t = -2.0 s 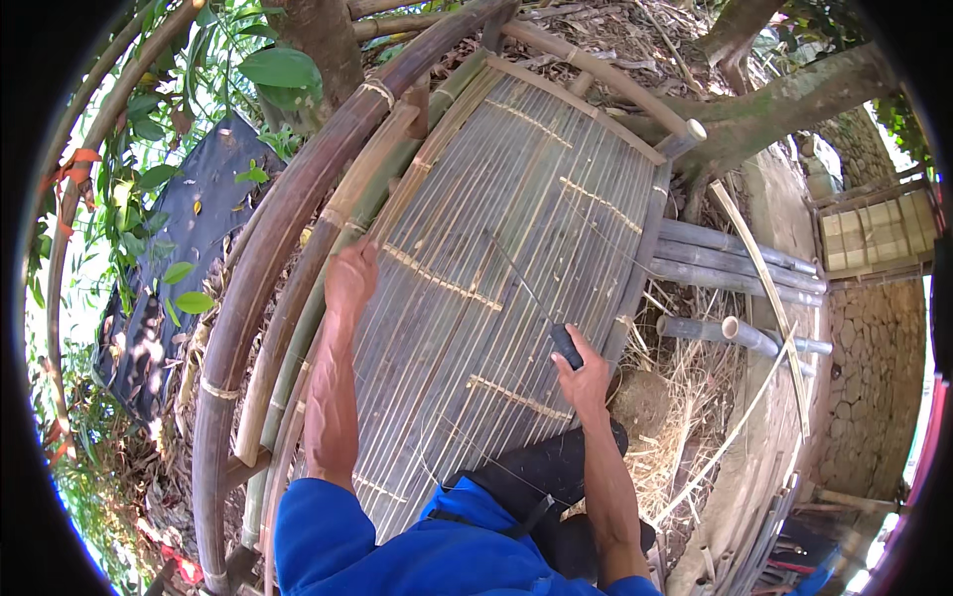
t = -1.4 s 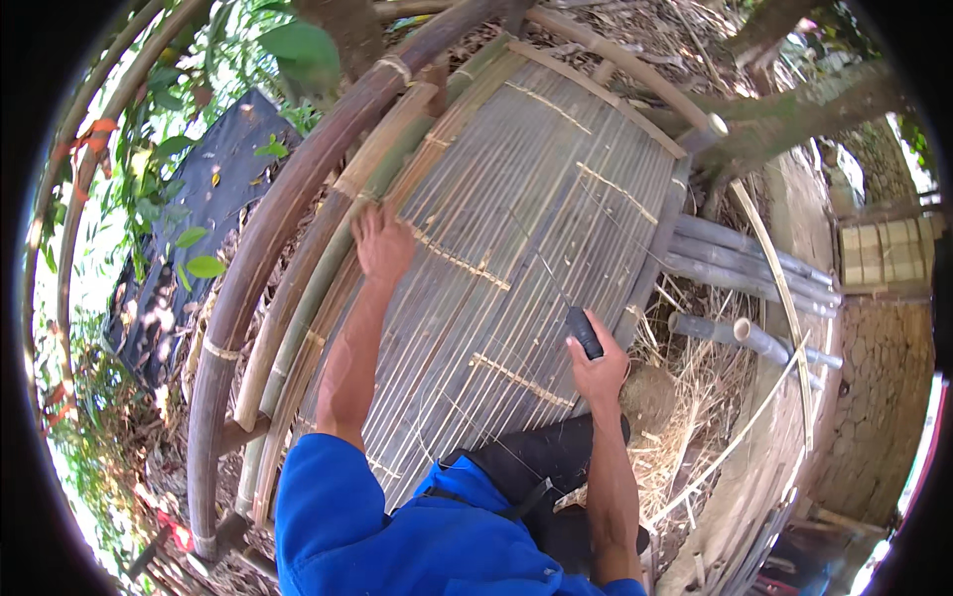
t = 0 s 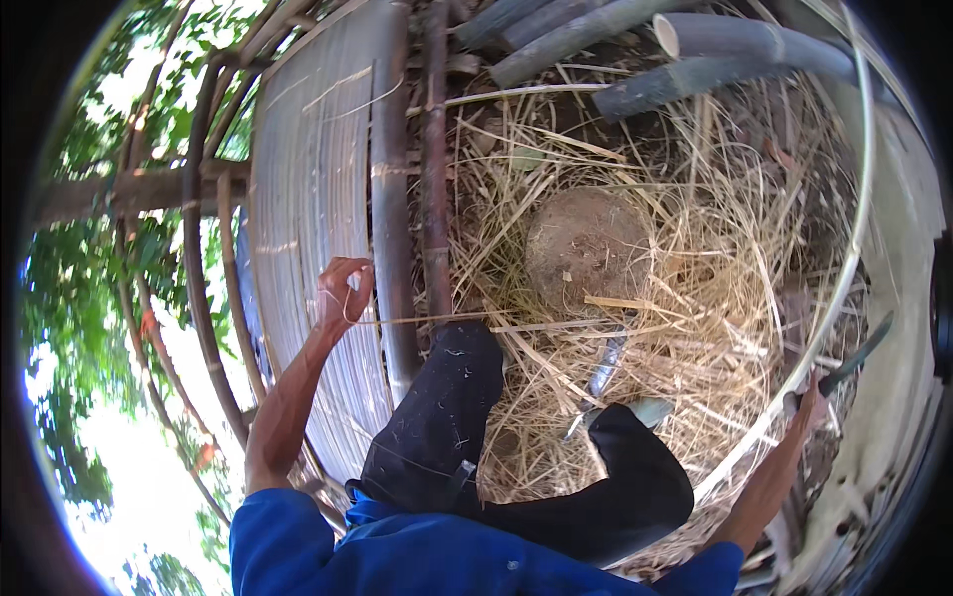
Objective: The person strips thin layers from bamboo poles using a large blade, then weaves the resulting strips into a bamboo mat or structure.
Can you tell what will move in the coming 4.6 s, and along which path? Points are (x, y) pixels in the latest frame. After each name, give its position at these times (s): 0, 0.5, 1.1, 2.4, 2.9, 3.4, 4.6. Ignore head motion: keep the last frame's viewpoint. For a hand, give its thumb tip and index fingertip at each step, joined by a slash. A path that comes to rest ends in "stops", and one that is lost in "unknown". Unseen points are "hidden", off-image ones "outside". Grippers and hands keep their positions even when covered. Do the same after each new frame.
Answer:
machete with black handle: (843, 370) (835, 350) (817, 292) hidden hidden hidden outside
long wide bamboo slat: (826, 328) (838, 238) (830, 201) hidden hidden hidden hidden
thin bamboo sliver: (410, 319) (412, 367) (356, 452) stops
left hand: (367, 270)/(368, 263) (368, 383)/(363, 374) (368, 417)/(364, 404) unknown
right hand: (818, 367)/(817, 379) (802, 362)/(794, 371) (774, 316)/(785, 333) unknown

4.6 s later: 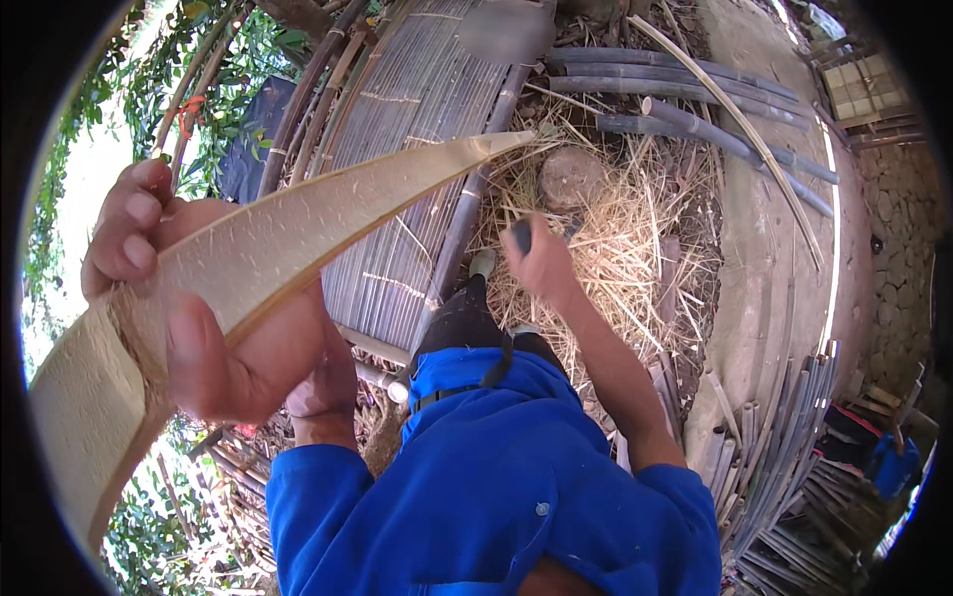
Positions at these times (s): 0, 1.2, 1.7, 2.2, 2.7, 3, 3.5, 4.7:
machete with black handle: (524, 221) (574, 245) (586, 233) (589, 230) (565, 235) (670, 304) (624, 320) (647, 219)
long wide bamboo slat: (298, 231) (340, 185) (395, 233) (353, 251) (331, 262) (329, 305) (317, 101) (467, 277)
left hand: (191, 328)/(133, 240) (133, 204)/(181, 123) (87, 405)/(91, 343) unknown
right hand: (504, 250)/(519, 231) (558, 275)/(577, 266) (574, 262)/(591, 255) (588, 288)/(605, 280) (610, 293)/(621, 280) (655, 319)/(666, 317) (614, 360)/(626, 363) (629, 302)/(640, 293)

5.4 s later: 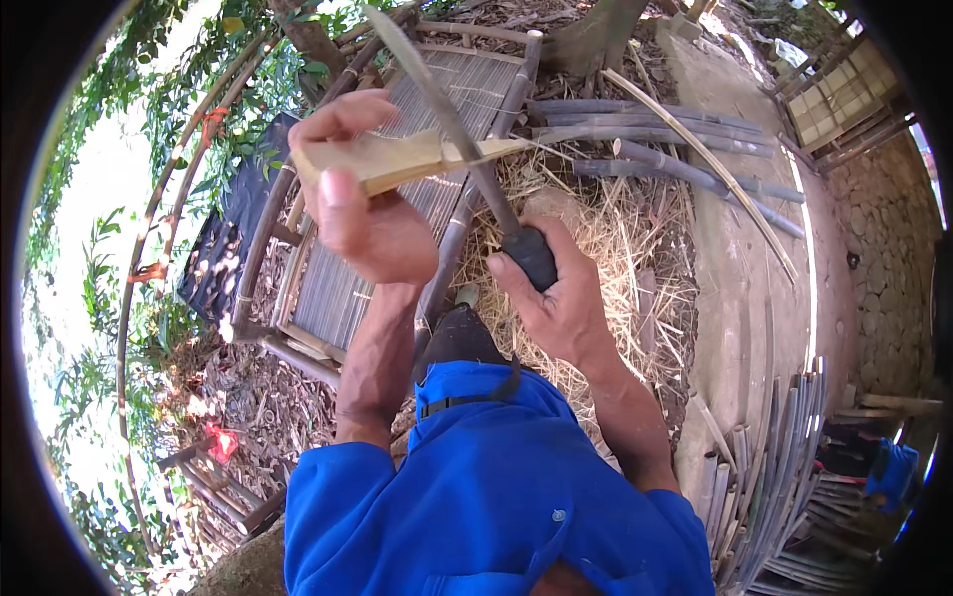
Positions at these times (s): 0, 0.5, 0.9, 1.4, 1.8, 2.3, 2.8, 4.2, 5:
machete with black handle: (469, 149) (508, 127) (410, 167) (416, 164) (415, 151) (581, 113) (794, 154) (756, 149) (784, 167)
long wide bamboo slat: (424, 153) (380, 159) (391, 210) (413, 195) (408, 183) (498, 55) (718, 117) (711, 140) (824, 188)
left hand: (337, 158)/(355, 111) (285, 189)/(320, 146) (348, 252)/(391, 206) (364, 233)/(408, 198) (338, 219)/(385, 199) (495, 72)/outside (727, 113)/(736, 78) (707, 133)/(730, 100) unknown
right hand: (499, 263)/(521, 233) (534, 249)/(555, 219) (474, 296)/(503, 236) (484, 277)/(515, 236) (495, 264)/(525, 226) (571, 214)/(584, 202) (726, 271)/(758, 239) (700, 281)/(745, 241) (732, 263)/(761, 244)

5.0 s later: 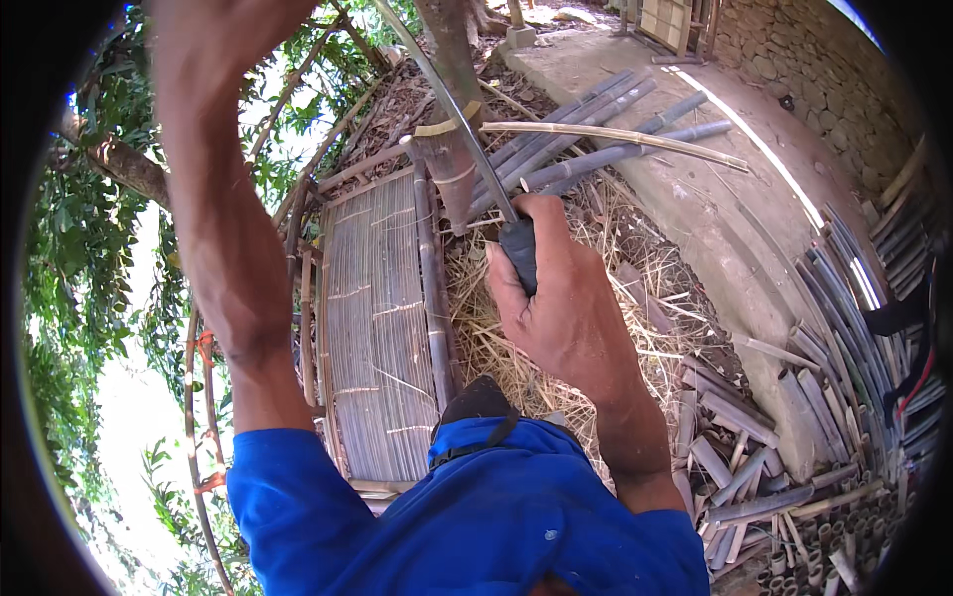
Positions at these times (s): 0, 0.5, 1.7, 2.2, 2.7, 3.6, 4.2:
machete with black handle: (474, 146) (468, 120) (447, 137) (413, 94) (412, 106) (440, 156) (464, 153)
long wide bamboo slat: (450, 149) (437, 104) (385, 116) hidden hidden (406, 152) (427, 155)
right hand: (495, 256)/(515, 216) (531, 225)/(554, 193) (448, 180)/(458, 170) (414, 129)/(435, 134) (417, 128)/(436, 126) (452, 168)/(462, 169) (459, 164)/(476, 158)

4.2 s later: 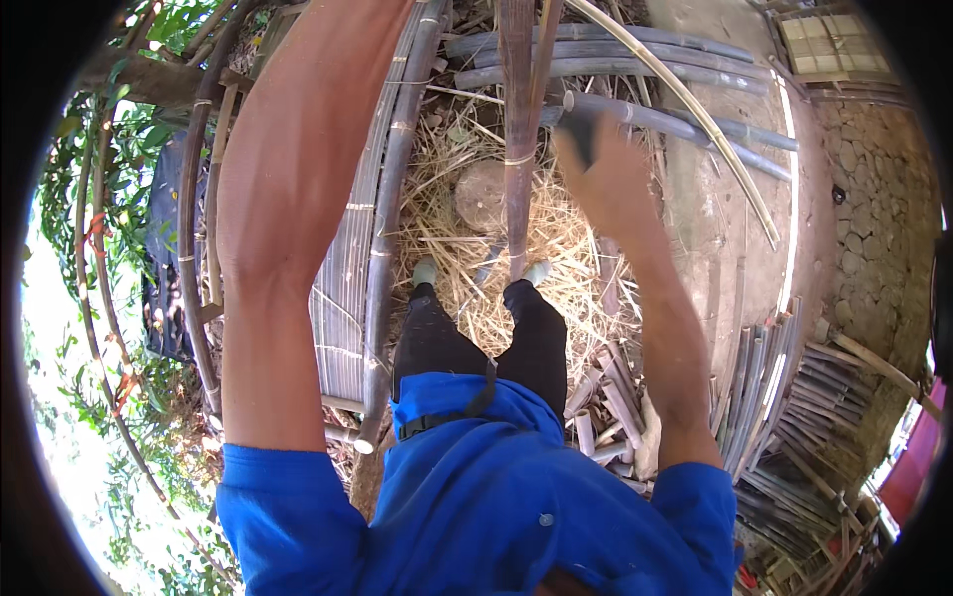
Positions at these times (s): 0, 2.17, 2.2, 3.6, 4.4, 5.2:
machete with black handle: (573, 127) (531, 262) (531, 260) (670, 148) (747, 159) (752, 254)
long wide bamboo slat: (517, 112) (540, 141) (539, 138) (555, 150) (379, 227) (270, 207)
narrow split bamboo strip: (545, 52) (545, 52) (545, 52) (545, 52) (680, 191) (685, 259)
right hand: (559, 151)/(583, 141) (521, 270)/(525, 274) (520, 267)/(523, 272) (606, 177)/(616, 164) (725, 145)/(725, 144) (735, 224)/(734, 237)

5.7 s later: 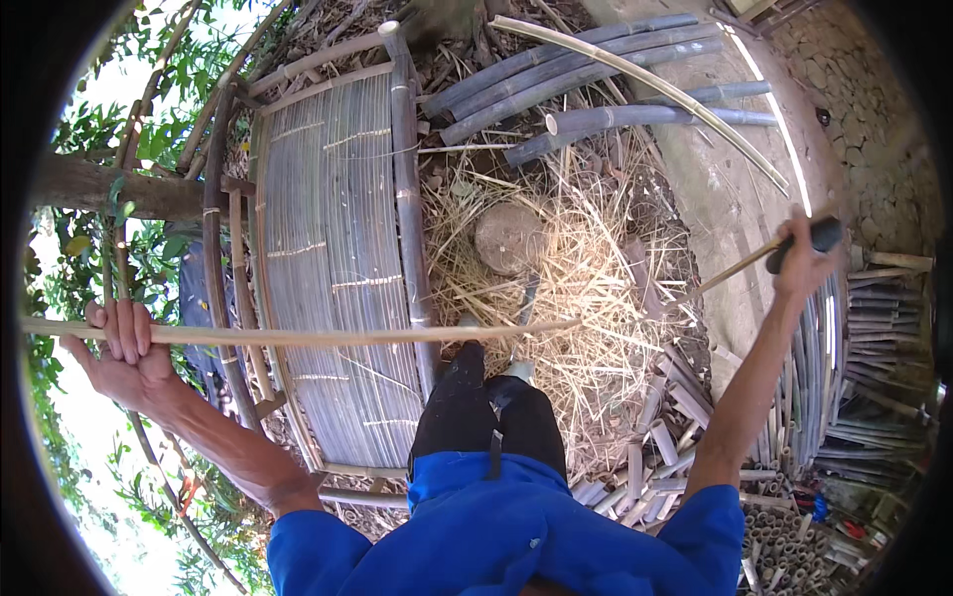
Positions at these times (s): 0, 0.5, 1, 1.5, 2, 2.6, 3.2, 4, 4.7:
machete with black handle: (819, 235) (863, 163) (759, 5) (671, 188) (606, 237) (561, 274) (521, 257) (491, 300) (396, 336)
long wide bamboo slat: (268, 337) (260, 321) (258, 167) (278, 100) (265, 186) (411, 233) (447, 231) (411, 317) (439, 335)
narrow split bamboo strip: (756, 256) (720, 127) (652, 20) (590, 38) (590, 38) (590, 38) hidden hidden hidden
left hand: (69, 335)/(100, 330) (84, 418)/(120, 376) (95, 268)/(146, 219) unknown
right hand: (796, 205)/(802, 219) (842, 122)/(838, 130) outside/(767, 28) (646, 184)/(668, 174) (595, 257)/(611, 237) (561, 314)/(572, 300) (518, 291)/(529, 286) (488, 326)/(501, 319) (444, 359)/(457, 355)

